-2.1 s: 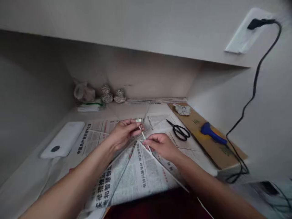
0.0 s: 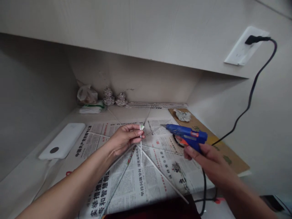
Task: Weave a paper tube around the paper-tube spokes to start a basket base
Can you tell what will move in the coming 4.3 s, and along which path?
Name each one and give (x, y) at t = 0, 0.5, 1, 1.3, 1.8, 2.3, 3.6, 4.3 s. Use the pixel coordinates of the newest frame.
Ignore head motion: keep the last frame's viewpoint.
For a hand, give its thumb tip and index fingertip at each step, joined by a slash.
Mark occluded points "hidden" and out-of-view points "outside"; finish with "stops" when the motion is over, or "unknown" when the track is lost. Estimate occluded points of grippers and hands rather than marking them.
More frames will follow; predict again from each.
blue hot glue gun: (187, 135) (165, 140) (163, 140) (164, 141) (164, 142) (204, 138) (166, 147) (163, 148)
right hand: (187, 146)/(185, 151) (168, 153)/(163, 143) (167, 152)/(164, 144) (170, 153)/(165, 143) (173, 153)/(167, 142) (215, 145)/(208, 137) (174, 162)/(168, 146) (175, 159)/(167, 146)

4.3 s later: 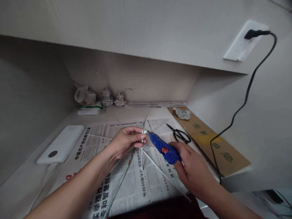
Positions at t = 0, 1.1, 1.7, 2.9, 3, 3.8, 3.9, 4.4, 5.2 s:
short rolled paper tube: (142, 148) (143, 147) (143, 145) (144, 140) (145, 139) (149, 142) stops
blue hot glue gun: (164, 148) (222, 139) (207, 133) stops
left hand: (147, 136)/(144, 133) (148, 138)/(143, 134) (146, 136)/(142, 133) (142, 130)/(138, 130) (142, 130)/(138, 130) (142, 128)/(139, 129) (142, 128)/(139, 129) (140, 127)/(138, 127) (139, 127)/(138, 127)
right hand: (176, 159)/(168, 145) (227, 145)/(226, 138) (211, 138)/(215, 130) (141, 139)/(141, 143) (142, 138)/(141, 143) (146, 136)/(144, 145) (144, 137)/(143, 145) (146, 135)/(144, 144) (146, 135)/(145, 144)

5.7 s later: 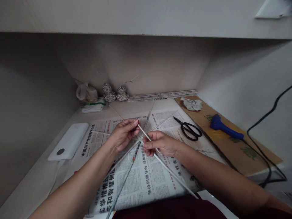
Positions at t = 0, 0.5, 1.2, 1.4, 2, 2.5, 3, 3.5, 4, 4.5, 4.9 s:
short rolled paper tube: (148, 138) (146, 135) (145, 133) (144, 132) (142, 131) (142, 131) (141, 130) (140, 128) (140, 127) (139, 127) (137, 124)
left hand: (139, 122)/(138, 122) (136, 120)/(135, 120) (135, 118)/(134, 119) (134, 118)/(133, 118) (133, 117)/(131, 118) (133, 116)/(130, 119) (134, 117)/(134, 119) (138, 121)/(137, 120) (141, 124)/(139, 124) (143, 125)/(140, 126) (139, 121)/(137, 124)
right hand: (144, 146)/(146, 143) (144, 146)/(144, 143) (145, 145)/(144, 141) (146, 134)/(140, 143) (145, 135)/(144, 141) (145, 136)/(143, 141) (144, 137)/(145, 141) (144, 135)/(146, 138) (146, 134)/(148, 138) (144, 134)/(147, 138) (146, 130)/(145, 138)

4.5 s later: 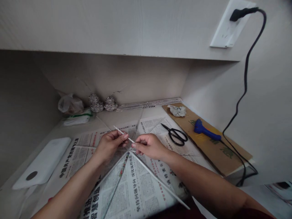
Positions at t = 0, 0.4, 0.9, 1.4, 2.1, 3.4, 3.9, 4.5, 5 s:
short rolled paper tube: (127, 137) (124, 134) (126, 134) (125, 134) (122, 133) (122, 133) (144, 114) (175, 113) (168, 115)
left hand: (130, 135)/(128, 137) (127, 131)/(125, 134) (126, 131)/(125, 132) (122, 129)/(122, 130) (119, 126)/(119, 128) (118, 126)/(118, 127) (123, 130)/(123, 127) (121, 127)/(121, 134) unknown
right hand: (132, 144)/(135, 148) (134, 139)/(133, 148) (134, 140)/(132, 149) (133, 140)/(132, 146) (134, 139)/(135, 149) (134, 144)/(136, 146) (148, 123)/(147, 125) (178, 119)/(178, 119) (173, 117)/(174, 117)

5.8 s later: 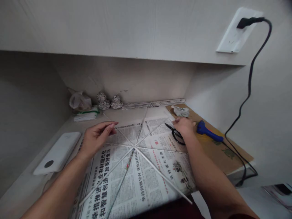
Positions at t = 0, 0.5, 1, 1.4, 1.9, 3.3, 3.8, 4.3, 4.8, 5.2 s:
star of paper-tube spokes: (135, 146) (135, 146) (135, 146) (135, 146) (135, 146) (133, 144) (133, 145) (135, 146) (141, 134) (133, 139)
left hand: (114, 126)/(117, 122) (122, 137)/(124, 136) (122, 137)/(124, 138) (110, 128)/(113, 123) (126, 147)/(124, 145) (129, 144)/(130, 145) (129, 145)/(129, 145) (130, 146)/(130, 146) (115, 129)/(117, 127) (130, 143)/(134, 141)
right hand: (174, 121)/(175, 122) (169, 122)/(168, 122) (160, 124)/(159, 123) (161, 124)/(160, 121) (159, 126)/(158, 123) (136, 148)/(132, 142) (132, 152)/(134, 144) (133, 152)/(135, 145) (139, 136)/(141, 134) (135, 138)/(128, 133)

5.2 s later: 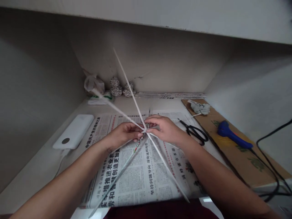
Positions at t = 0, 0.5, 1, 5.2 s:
left hand: (143, 135)/(147, 133) (142, 131)/(141, 128) (144, 131)/(142, 132) unknown
right hand: (148, 130)/(142, 124) (147, 127)/(152, 130) (144, 127)/(145, 130) (149, 124)/(151, 127)

